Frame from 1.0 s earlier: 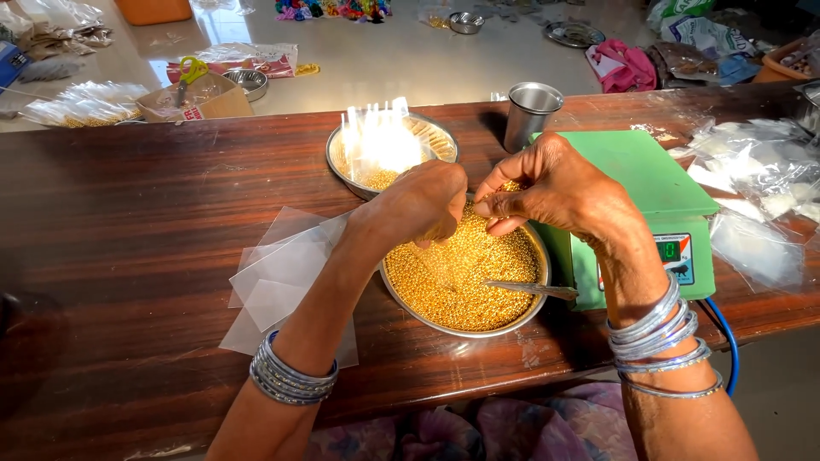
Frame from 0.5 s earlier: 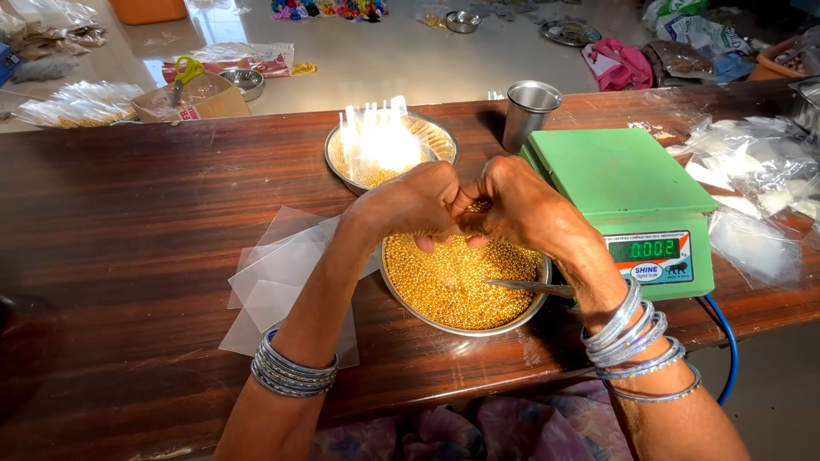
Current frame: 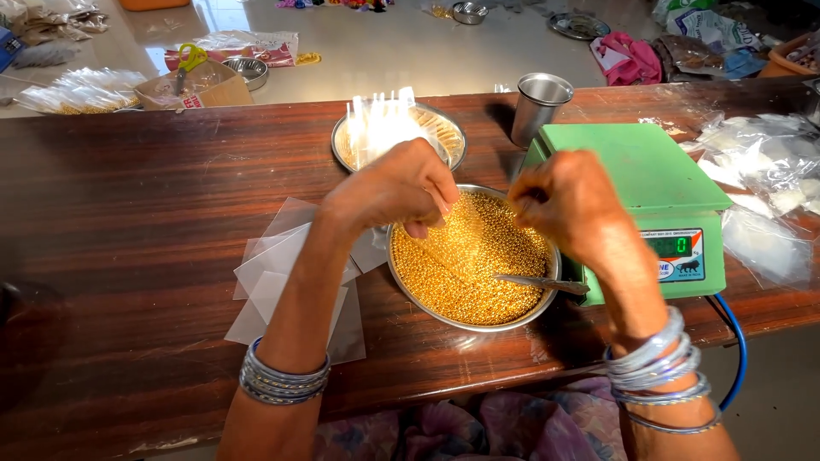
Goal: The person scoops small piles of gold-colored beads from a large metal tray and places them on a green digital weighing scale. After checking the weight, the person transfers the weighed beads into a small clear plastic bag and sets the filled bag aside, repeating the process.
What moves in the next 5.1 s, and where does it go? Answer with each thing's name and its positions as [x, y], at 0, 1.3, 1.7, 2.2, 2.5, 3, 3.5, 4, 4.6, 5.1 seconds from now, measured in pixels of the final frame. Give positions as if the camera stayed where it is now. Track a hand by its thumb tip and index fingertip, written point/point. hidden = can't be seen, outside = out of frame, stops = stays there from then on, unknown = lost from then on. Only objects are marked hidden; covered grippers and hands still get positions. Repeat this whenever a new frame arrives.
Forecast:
small clear plastic bag of gold beads: [459, 243] [463, 253] [469, 256] [465, 238] [468, 231] [483, 206] [482, 192] [495, 191] [491, 212] [499, 226]
left hand: [433, 222]/[440, 214] [444, 240]/[452, 230] [461, 236]/[463, 232] [443, 209]/[451, 203] [448, 178]/[448, 182] [462, 195]/[458, 203] [463, 150]/[464, 142] [468, 173]/[486, 150] [482, 210]/[494, 173] [490, 204]/[480, 196]
right hand: [517, 209]/[512, 200] [473, 222]/[461, 211] [486, 201]/[475, 194] [507, 211]/[510, 189] [493, 230]/[488, 229] [518, 209]/[516, 201] [537, 187]/[553, 181] [549, 188]/[548, 170] [512, 224]/[525, 177] [520, 218]/[527, 223]

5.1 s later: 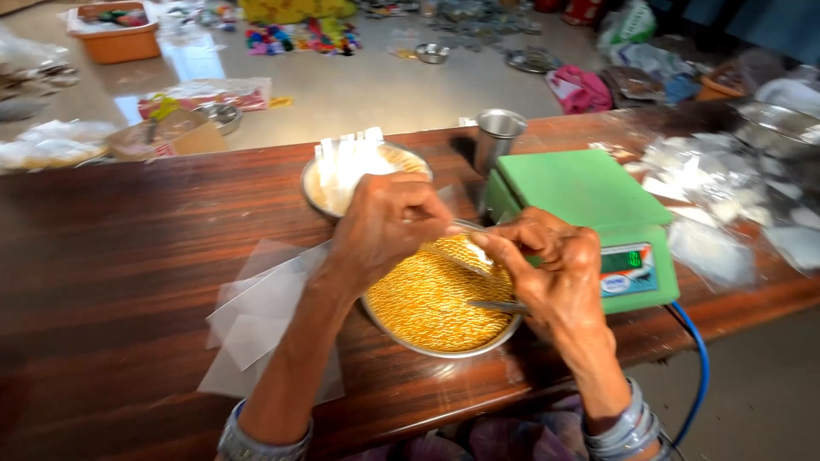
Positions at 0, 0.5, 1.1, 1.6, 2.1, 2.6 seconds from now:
small clear plastic bag of gold beads: [466, 248] [520, 209] [584, 191] [600, 185] [616, 184] [616, 184]
left hand: [456, 228]/[447, 222] [482, 196]/[464, 200] [537, 200]/[532, 203] [571, 207]/[580, 202] [575, 209]/[597, 183] [564, 198]/[584, 130]
right hand: [485, 239]/[492, 244] [563, 215]/[568, 212] [625, 188]/[631, 173] [690, 186]/[689, 180] [817, 278]/[805, 277] outside/[816, 285]

